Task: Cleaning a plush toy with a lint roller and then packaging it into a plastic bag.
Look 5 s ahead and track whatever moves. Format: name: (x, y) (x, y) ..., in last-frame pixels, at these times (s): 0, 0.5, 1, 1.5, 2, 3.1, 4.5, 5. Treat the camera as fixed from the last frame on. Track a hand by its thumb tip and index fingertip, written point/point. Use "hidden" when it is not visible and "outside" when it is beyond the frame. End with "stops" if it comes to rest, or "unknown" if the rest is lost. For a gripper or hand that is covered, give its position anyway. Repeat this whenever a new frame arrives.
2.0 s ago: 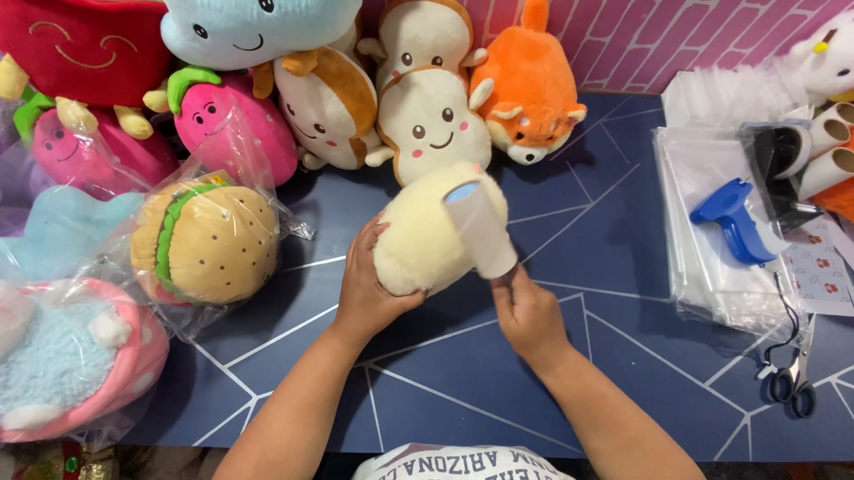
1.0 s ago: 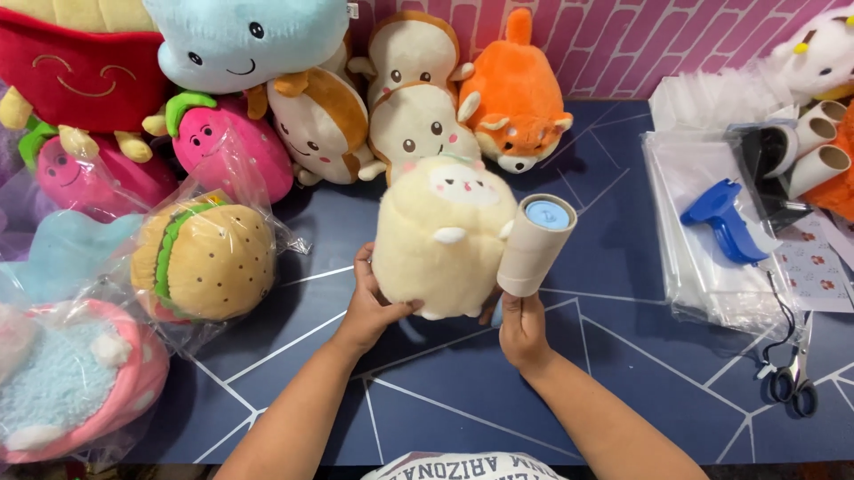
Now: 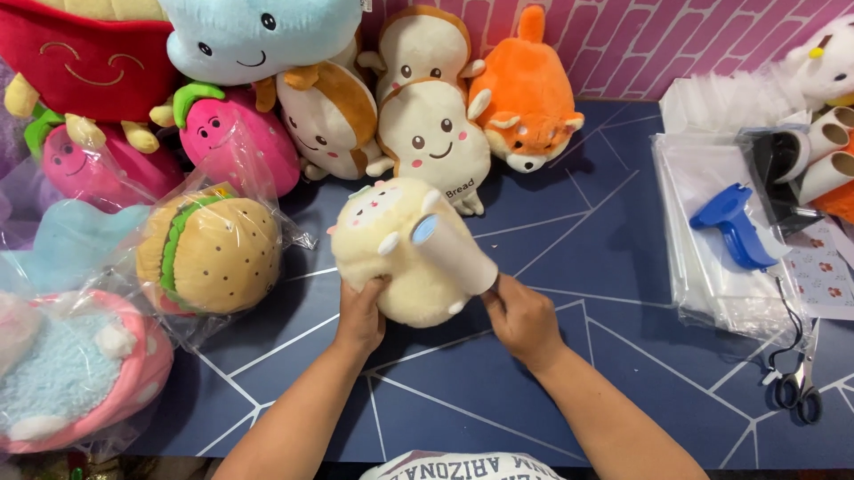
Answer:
cream sheep plush with blue flower: (402, 252) (401, 247) (405, 259) (410, 277) (418, 289) (408, 269) (417, 275) (412, 271)
lint roller with light blue handle: (459, 259) (461, 254) (484, 238) (481, 237) (486, 239) (485, 240) (485, 247) (482, 249)
left hand: (392, 267)/(366, 232) (389, 264)/(366, 227) (398, 306)/(354, 236) (398, 310)/(371, 250) (391, 311)/(390, 268) (405, 317)/(355, 219) (415, 327)/(380, 234) (409, 318)/(367, 228)
right hand: (482, 290)/(491, 290) (479, 288)/(487, 285) (502, 272)/(489, 297) (502, 272)/(498, 300) (511, 267)/(509, 299) (508, 275)/(508, 308) (507, 279)/(508, 315) (503, 279)/(505, 317)

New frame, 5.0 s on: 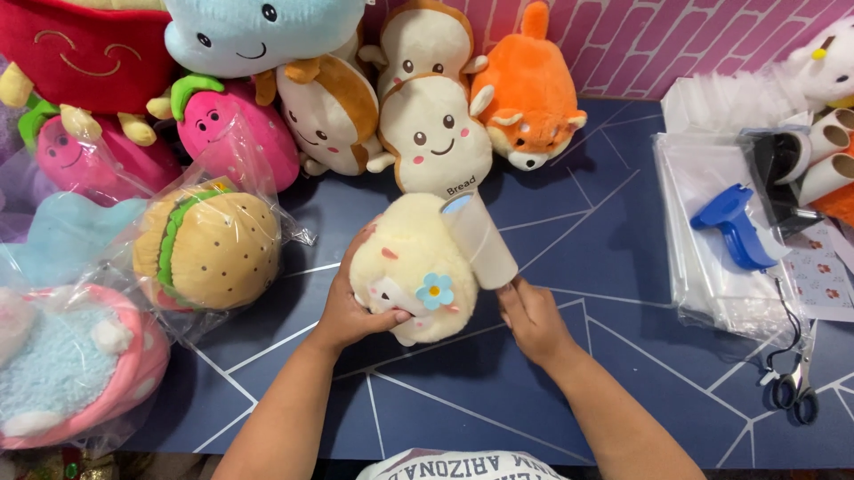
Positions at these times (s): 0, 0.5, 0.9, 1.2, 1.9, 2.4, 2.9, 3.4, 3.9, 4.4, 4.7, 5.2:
cream sheep plush with blue flower: (412, 268) (398, 255) (399, 252) (411, 251) (442, 272) (413, 258) (409, 253) (411, 244) (433, 246) (449, 254) (455, 246) (440, 248)
lint roller with light blue handle: (483, 247) (476, 255) (482, 243) (489, 234) (509, 229) (429, 298) (418, 303) (493, 233) (507, 228) (517, 227) (416, 312) (435, 293)
left hand: (409, 316)/(368, 224) (395, 272)/(342, 224) (394, 268)/(339, 239) (408, 278)/(351, 252) (431, 334)/(377, 252) (389, 258)/(357, 232) (398, 259)/(352, 236) (434, 316)/(367, 218) (435, 311)/(397, 226) (443, 323)/(415, 235) (439, 324)/(408, 233) (407, 321)/(388, 243)
right hand: (504, 277)/(505, 315) (492, 290)/(484, 328) (492, 281)/(481, 314) (500, 268)/(487, 299) (519, 266)/(495, 295) (461, 321)/(472, 321) (450, 330)/(458, 325) (509, 268)/(498, 296) (525, 264)/(524, 276) (535, 270)/(539, 277) (456, 334)/(470, 335) (468, 323)/(480, 328)

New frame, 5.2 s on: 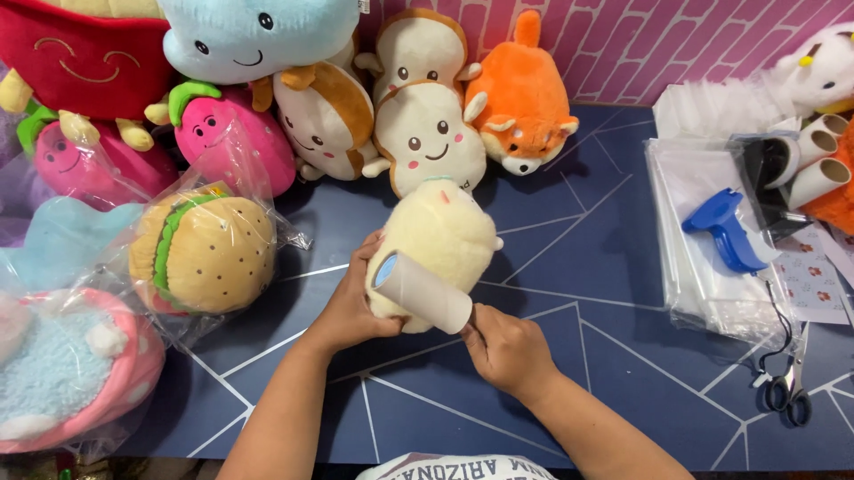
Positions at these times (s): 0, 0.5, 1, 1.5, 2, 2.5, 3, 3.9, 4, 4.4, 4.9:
cream sheep plush with blue flower: (435, 251) (432, 273) (424, 276) (397, 269) (396, 275) (395, 283) (396, 286) (403, 259) (419, 268) (422, 285) (382, 260)
lint roller with light blue handle: (430, 296) (508, 229) (505, 252) (478, 249) (476, 261) (466, 276) (468, 265) (483, 244) (486, 243) (483, 245) (462, 267)
left hand: (402, 324)/(384, 246) (391, 324)/(389, 263) (427, 334)/(370, 242) (387, 324)/(348, 235) (367, 332)/(351, 243) (377, 343)/(363, 249) (374, 347)/(365, 253) (413, 315)/(316, 225) (430, 346)/(348, 227) (421, 354)/(365, 244) (416, 297)/(316, 263)
right hand: (463, 326)/(475, 330) (515, 269)/(485, 278) (517, 293)/(488, 301) (494, 283)/(487, 326) (504, 297)/(503, 326) (498, 300)/(494, 332) (497, 299)/(494, 332) (496, 281)/(481, 306) (498, 283)/(487, 307) (498, 286)/(478, 298) (485, 311)/(474, 338)

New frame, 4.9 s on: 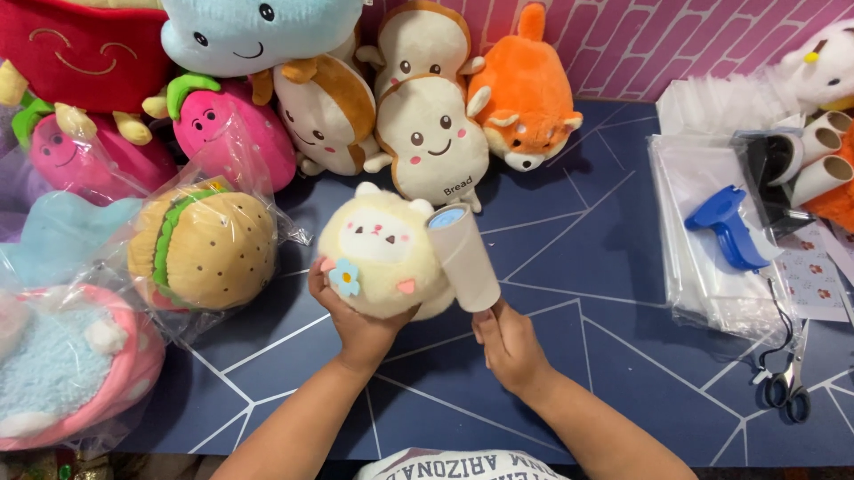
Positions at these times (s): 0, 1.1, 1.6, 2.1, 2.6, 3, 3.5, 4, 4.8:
cream sheep plush with blue flower: (384, 256) (409, 275) (403, 267) (396, 261) (408, 269) (422, 291) (457, 306) (481, 301) (432, 292)
lint roller with light blue handle: (466, 264) (592, 204) (609, 184) (632, 183) stops
left hand: (418, 294)/(319, 259) (399, 342)/(355, 230) (396, 330)/(349, 225) (388, 321)/(340, 215) (389, 328)/(358, 228) (400, 356)/(380, 248) (421, 313)/(418, 264) (445, 261)/(439, 233) (410, 291)/(399, 237)
right hand: (488, 308)/(476, 335) (592, 240)/(598, 245) (601, 222)/(621, 205) (515, 233)/(527, 210) (689, 423)/(731, 405) (630, 392)/(645, 367) (528, 257)/(480, 239) (516, 307)/(539, 265) (478, 246)/(475, 242)

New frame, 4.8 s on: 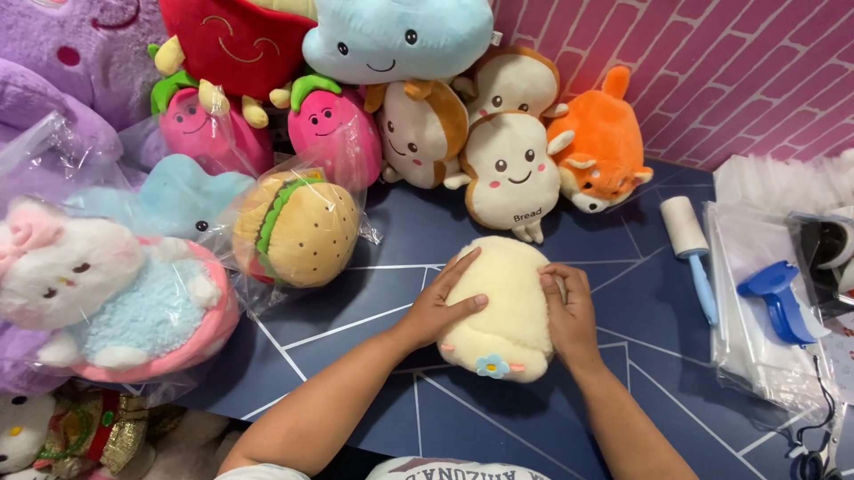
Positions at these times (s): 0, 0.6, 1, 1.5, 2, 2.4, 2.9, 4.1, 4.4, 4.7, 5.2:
cream sheep plush with blue flower: (498, 308) (482, 299) (497, 297) (540, 297) (561, 294) (610, 297) (664, 331) (719, 347) stops
left hand: (483, 303)/(477, 252) (464, 286)/(472, 254) (449, 270)/(460, 249) (483, 310)/(454, 250) (494, 304)/(472, 252) (524, 292)/(503, 236) (603, 302)/(574, 269) (678, 330)/(742, 341) (678, 329)/(743, 361) (680, 334)/(740, 359) (746, 383)/(791, 357)
right hand: (547, 273)/(542, 269) (514, 262)/(516, 253) (671, 315)/(664, 305) (755, 359)/(772, 360) (815, 330)/(809, 334) (808, 425)/(803, 431) (794, 390)/(804, 371) (790, 377)/(787, 378) (778, 393)/(773, 383) (779, 393)/(782, 416) (771, 372)/(766, 381)

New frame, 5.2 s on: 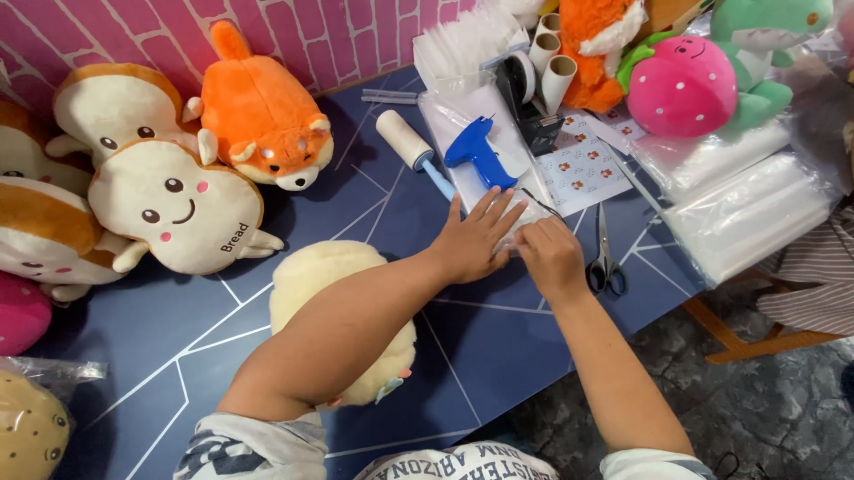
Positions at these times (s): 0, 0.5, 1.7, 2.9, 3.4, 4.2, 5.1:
clear plastic bag: hidden hidden (520, 214) (527, 234) (482, 324) (308, 351) (253, 440)
left hand: (507, 251)/(524, 206) (511, 253)/(526, 211) (516, 258)/(509, 254) (536, 272)/(534, 277) (431, 272)/(430, 281) (116, 329)/(96, 322) (181, 462)/(130, 385)
right hand: (519, 228)/(519, 239) (510, 246)/(513, 250) (503, 257)/(510, 244) (539, 214)/(539, 221) (557, 206)/(575, 207) (496, 291)/(495, 273) (308, 322)/(304, 305)

